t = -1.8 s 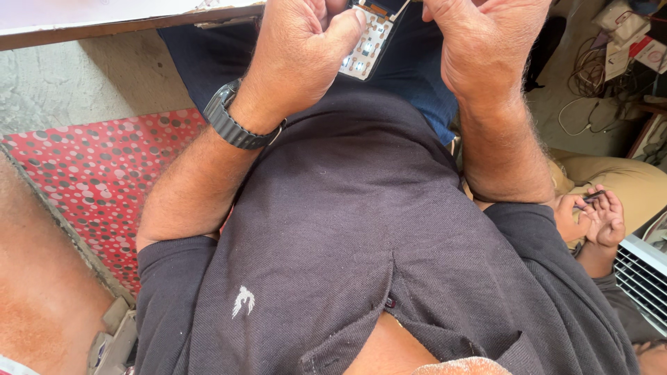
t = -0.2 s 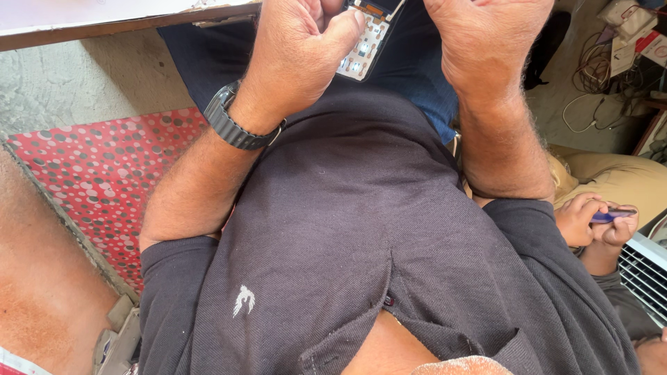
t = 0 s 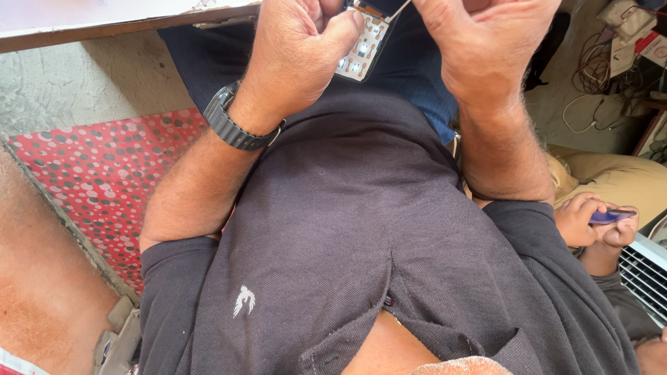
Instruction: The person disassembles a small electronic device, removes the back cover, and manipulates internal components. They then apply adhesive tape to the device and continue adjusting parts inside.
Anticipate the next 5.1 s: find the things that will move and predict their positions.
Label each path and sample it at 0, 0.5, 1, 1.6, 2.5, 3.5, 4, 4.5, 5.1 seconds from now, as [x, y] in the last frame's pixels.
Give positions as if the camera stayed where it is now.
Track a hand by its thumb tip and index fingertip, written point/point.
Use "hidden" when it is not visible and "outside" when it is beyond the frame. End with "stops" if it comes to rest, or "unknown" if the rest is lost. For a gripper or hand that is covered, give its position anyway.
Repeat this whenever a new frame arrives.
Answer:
opened keypad mobile phone: [370, 28] [371, 28] [372, 27] [370, 27] [369, 25] [370, 21] [371, 19] [377, 15] [372, 49]
left hand: [360, 16]/[346, 32] [364, 15]/[341, 34] [364, 18]/[343, 36] [359, 16]/[358, 22] [358, 12]/[353, 22] [359, 13]/[347, 31] [359, 14]/[355, 26] [362, 21]/outside [358, 54]/[372, 5]
right hand: outside outside outside outside/[447, 9] unknown

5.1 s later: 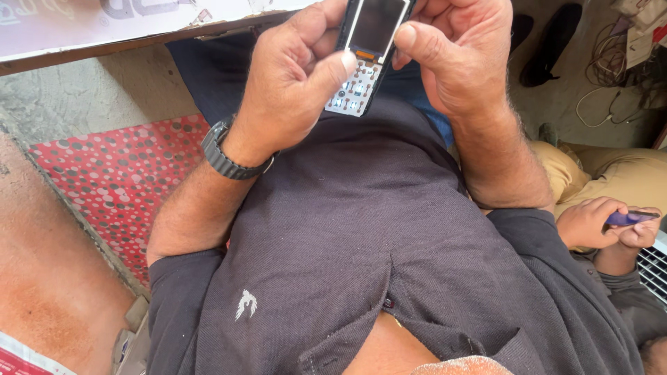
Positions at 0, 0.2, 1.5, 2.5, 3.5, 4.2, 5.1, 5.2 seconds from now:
opened keypad mobile phone: [366, 54] [365, 40] outside outside outside outside outside outside
left hand: [352, 59]/[364, 10] [349, 42]/[364, 2] outside outside outside outside outside outside
right hand: [403, 31]/[404, 4] [405, 11]/outside outside outside outside outside outside outside

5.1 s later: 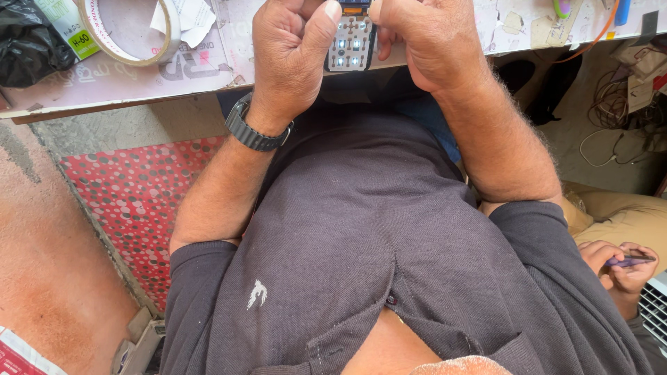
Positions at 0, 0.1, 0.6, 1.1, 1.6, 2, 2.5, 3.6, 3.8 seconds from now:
opened keypad mobile phone: [351, 26] [351, 26] [353, 30] [354, 29] [352, 33] [353, 33] [354, 32] [339, 41] [340, 41]
left hand: [333, 11]/[343, 9] [332, 11]/[344, 11] [336, 13]/[345, 11] [336, 15]/[346, 11] [334, 20]/[343, 6] [334, 19]/[344, 10] [336, 16]/[345, 15] [310, 30]/[329, 50] [313, 32]/[325, 53]
right hand: [378, 10]/[376, 14] [379, 10]/[376, 14] [381, 14]/[378, 16] [380, 13]/[378, 18] [378, 16]/[374, 21] [379, 14]/[376, 18] [380, 14]/[377, 18] [367, 23]/[364, 25] [368, 24]/[365, 24]

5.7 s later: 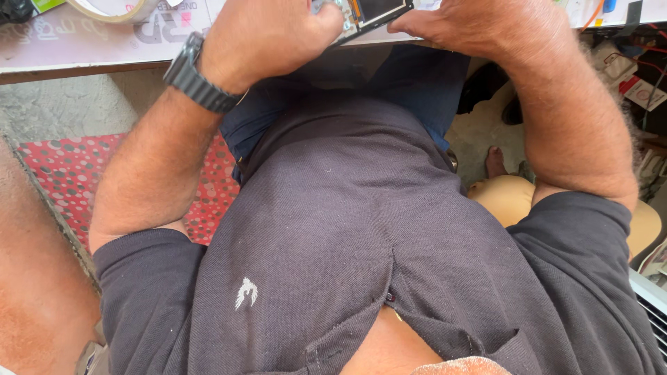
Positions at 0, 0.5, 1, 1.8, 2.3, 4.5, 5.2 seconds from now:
opened keypad mobile phone: [360, 15] [354, 4] outside stops
roll of adhesive tape: [106, 5] [106, 5] outside outside outside outside outside
left hand: [325, 8]/[313, 8] outside outside [86, 1]/outside outside outside outside

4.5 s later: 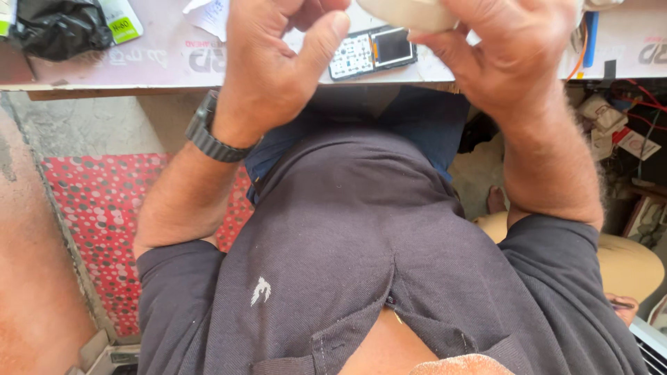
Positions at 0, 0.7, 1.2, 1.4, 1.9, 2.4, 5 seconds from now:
roll of adhesive tape: [406, 10] [391, 21] [394, 18] [392, 18] [385, 22] [390, 20] hidden
left hand: [339, 20]/[337, 14] [352, 19]/[351, 25] [361, 27]/[350, 18] [358, 18]/[353, 19] [340, 14]/[347, 23] [354, 19]/[347, 25] unknown
right hand: [421, 36]/[442, 1] [412, 52]/[418, 15] [415, 51]/[420, 11] [408, 48]/[410, 8] [402, 51]/[406, 13] [400, 49]/[407, 13] unknown

